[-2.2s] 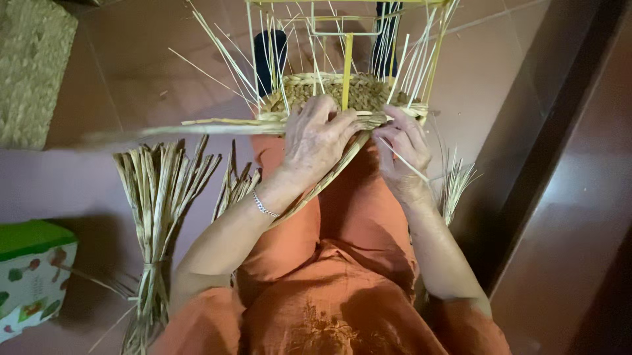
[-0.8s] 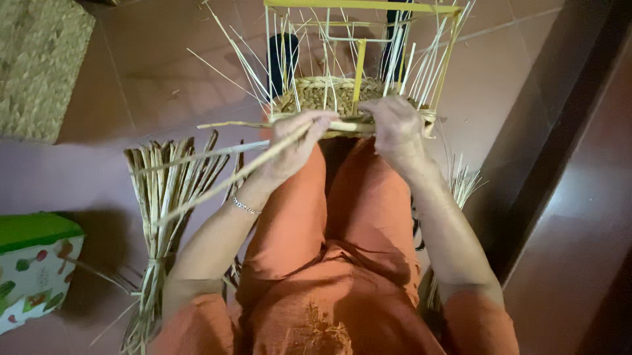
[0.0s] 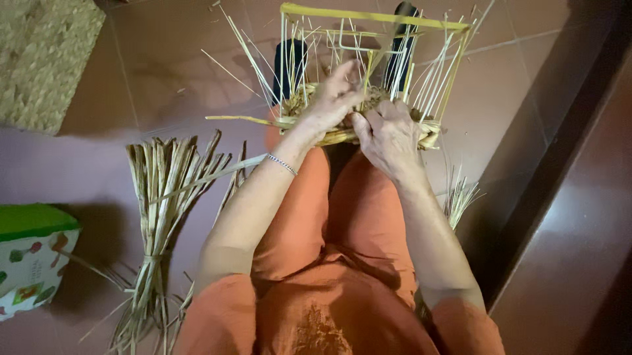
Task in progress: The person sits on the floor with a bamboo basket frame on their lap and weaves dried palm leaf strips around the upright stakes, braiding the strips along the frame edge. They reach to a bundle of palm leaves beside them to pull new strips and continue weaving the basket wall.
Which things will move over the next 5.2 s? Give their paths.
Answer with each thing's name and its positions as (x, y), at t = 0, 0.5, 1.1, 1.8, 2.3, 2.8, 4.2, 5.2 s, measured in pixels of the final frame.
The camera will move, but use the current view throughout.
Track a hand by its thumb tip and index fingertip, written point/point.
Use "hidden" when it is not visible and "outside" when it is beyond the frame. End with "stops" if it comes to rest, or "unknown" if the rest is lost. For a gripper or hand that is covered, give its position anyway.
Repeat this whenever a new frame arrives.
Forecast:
long dried palm leaf strip: (380, 54) (349, 83) (308, 71) (242, 113) (221, 118) (236, 140) (293, 162) hidden
left hand: (360, 94)/(355, 63) (324, 118)/(322, 124) (312, 118)/(307, 108) (295, 172)/(282, 159) (323, 132)/(327, 119) (338, 107)/(339, 106) (296, 137)/(292, 131) (288, 116)/(292, 102)
right hand: (357, 120)/(367, 122) (359, 108)/(371, 106) (356, 106)/(370, 86) (355, 115)/(345, 105) (358, 124)/(357, 113) (359, 124)/(360, 112) (350, 111)/(352, 113) (335, 124)/(334, 117)

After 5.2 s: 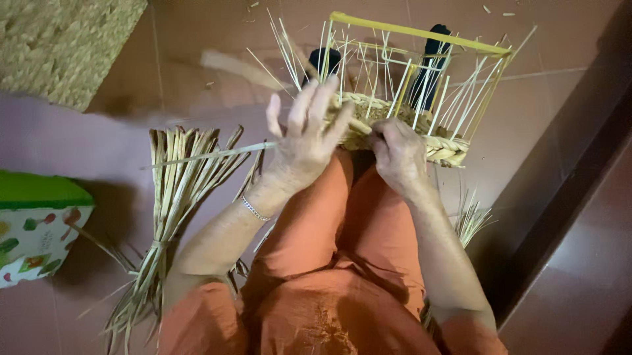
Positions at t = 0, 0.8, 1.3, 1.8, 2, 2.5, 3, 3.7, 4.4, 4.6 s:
long dried palm leaf strip: hidden (347, 156) (310, 183) (306, 182) (308, 182) (331, 194) (325, 197) (312, 182) (303, 194) (302, 192)
left hand: (335, 121)/(343, 108) (358, 140)/(353, 145) (326, 128)/(324, 106) (323, 132)/(310, 124) (323, 127)/(313, 122) (337, 140)/(331, 142) (335, 138)/(327, 141) (329, 136)/(323, 135) (315, 135)/(310, 133) (315, 136)/(310, 134)
right hand: (373, 134)/(374, 128) (376, 131)/(379, 123) (369, 138)/(368, 132) (371, 123)/(370, 125) (447, 141)/(453, 128) (478, 148)/(491, 140) (399, 139)/(401, 129) (382, 129)/(389, 130) (366, 129)/(369, 124) (369, 119)/(369, 117)

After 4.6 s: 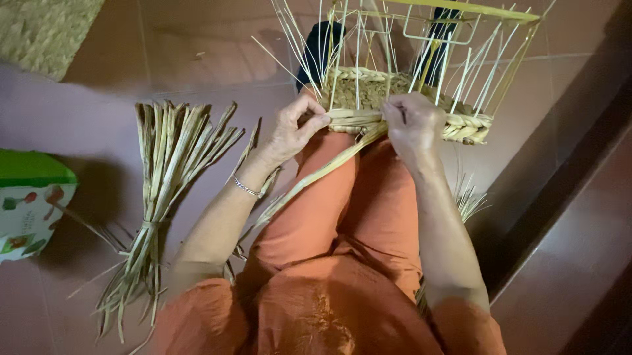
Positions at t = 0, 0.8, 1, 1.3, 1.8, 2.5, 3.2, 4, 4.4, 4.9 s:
woven basket with yellow frame and upright stakes: (417, 73) (421, 71) (422, 68) (421, 69) (424, 70) (414, 69) (373, 65) (380, 57) (384, 54) (402, 61)
long dried palm leaf strip: (311, 179) (290, 113) (309, 53) (302, 48) (256, 51) (301, 101) (283, 84) (271, 80) (244, 76) (234, 80)
dried palm leaf strip: hidden hidden hidden hidden hidden hidden (237, 142) (239, 137) (240, 130) (178, 103)
left hand: (326, 119)/(321, 116) (324, 115)/(330, 104) (345, 103)/(350, 92) (359, 101)/(358, 85) (360, 117)/(364, 102) (292, 87)/(291, 86) (240, 150)/(233, 154) (247, 149)/(235, 137) (254, 138)/(244, 116) (179, 104)/(174, 94)
right hand: (387, 103)/(387, 100) (377, 123)/(369, 108) (379, 110)/(374, 105) (381, 107)/(380, 99) (371, 101)/(364, 100) (368, 97)/(369, 97) (360, 92)/(362, 87) (355, 93)/(358, 88) (356, 96)/(354, 87) (364, 111)/(364, 109)

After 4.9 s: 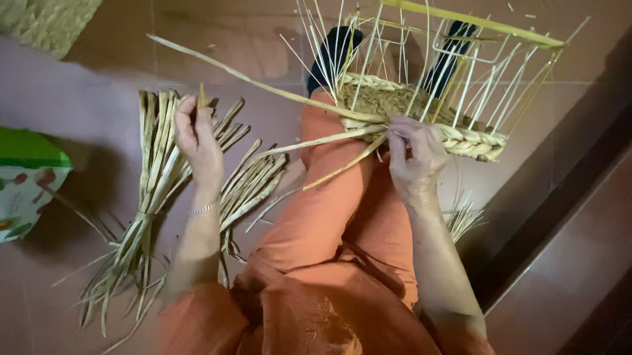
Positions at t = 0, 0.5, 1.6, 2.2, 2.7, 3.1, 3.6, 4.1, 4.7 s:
woven basket with yellow frame and upright stakes: (439, 87) (450, 92) (450, 90) (450, 85) (447, 84) (445, 83) (438, 82) (405, 76) (398, 72)
long dried palm leaf strip: (267, 88) (254, 66) (230, 72) (365, 45) (369, 60) (295, 94) (287, 76) (300, 92) (302, 86)
dried palm leaf strip: (202, 104) (297, 111) (276, 110) (315, 159) (326, 152) (331, 152) (325, 155) (296, 164) (292, 163)
left hand: (204, 105)/(200, 94) (375, 131)/(375, 124) (339, 123)/(349, 112) (345, 118)/(361, 89) (356, 96)/(357, 83) (315, 86)/(335, 102) (310, 75)/(319, 99) (245, 134)/(238, 139) (225, 130)/(224, 125)
right hand: (394, 131)/(395, 129) (391, 147)/(391, 143) (380, 135)/(375, 113) (380, 99)/(384, 94) (368, 117)/(358, 113) (351, 103)/(366, 99) (357, 95)/(361, 94) (357, 92)/(356, 83) (360, 99)/(358, 86)

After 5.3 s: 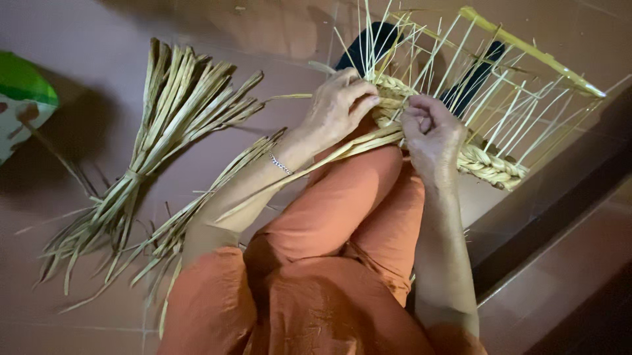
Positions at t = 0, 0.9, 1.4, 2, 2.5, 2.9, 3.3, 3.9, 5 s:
woven basket with yellow frame and upright stakes: (479, 105) (485, 104) (487, 106) (489, 109) (490, 81) (437, 97) (412, 133) (408, 124) (403, 131)
dried palm leaf strip: (316, 166) (318, 169) (316, 143) (320, 131) (454, 61) (424, 128) (411, 167) (415, 163) (403, 168)
thin dried palm leaf strip: (291, 97) (317, 88) (303, 91) (293, 76) (495, 24) (499, 107) (449, 143) (442, 133) (459, 138)
left hand: (378, 100)/(373, 93) (368, 132)/(384, 107) (366, 115)/(371, 111) (354, 66)/(362, 69) (306, 74)/(295, 54) (346, 76)/(324, 57) (326, 127)/(312, 87) (400, 162)/(402, 157) (448, 243)/(456, 244)
right hand: (408, 114)/(414, 98) (407, 114)/(410, 98) (407, 117)/(408, 102) (397, 115)/(405, 113) (548, 119)/(552, 114) (508, 163)/(511, 153) (464, 192)/(478, 179) (460, 182)/(461, 176) (455, 186)/(456, 183)

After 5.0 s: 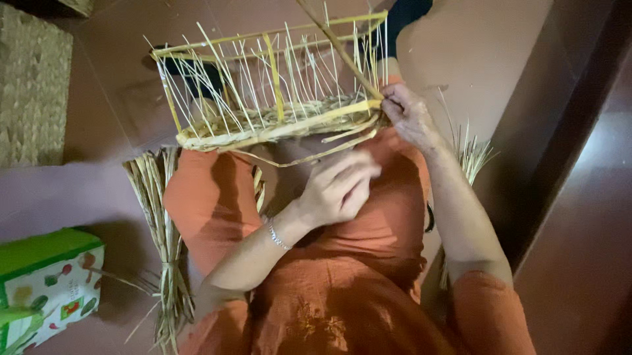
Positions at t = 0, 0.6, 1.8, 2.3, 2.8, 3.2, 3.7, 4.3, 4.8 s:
dried palm leaf strip: (311, 122) (318, 121) (279, 150) (287, 147) (254, 163) (266, 157) (264, 172) (317, 163) (323, 161)
left hand: (358, 178)/(366, 174) (359, 97)/(357, 100) (339, 128)/(333, 116) (356, 141)/(359, 129) (316, 103)/(310, 81) (337, 110)/(338, 104) (306, 105)/(323, 111) (317, 140)/(306, 115) (313, 153)/(316, 147)
right hand: (380, 102)/(378, 97) (377, 102)/(376, 93) (370, 103)/(378, 75) (366, 107)/(359, 103) (368, 113)/(363, 113) (368, 114)/(369, 117) (362, 112)/(361, 108) (361, 123)/(349, 115) (355, 107)/(356, 109)

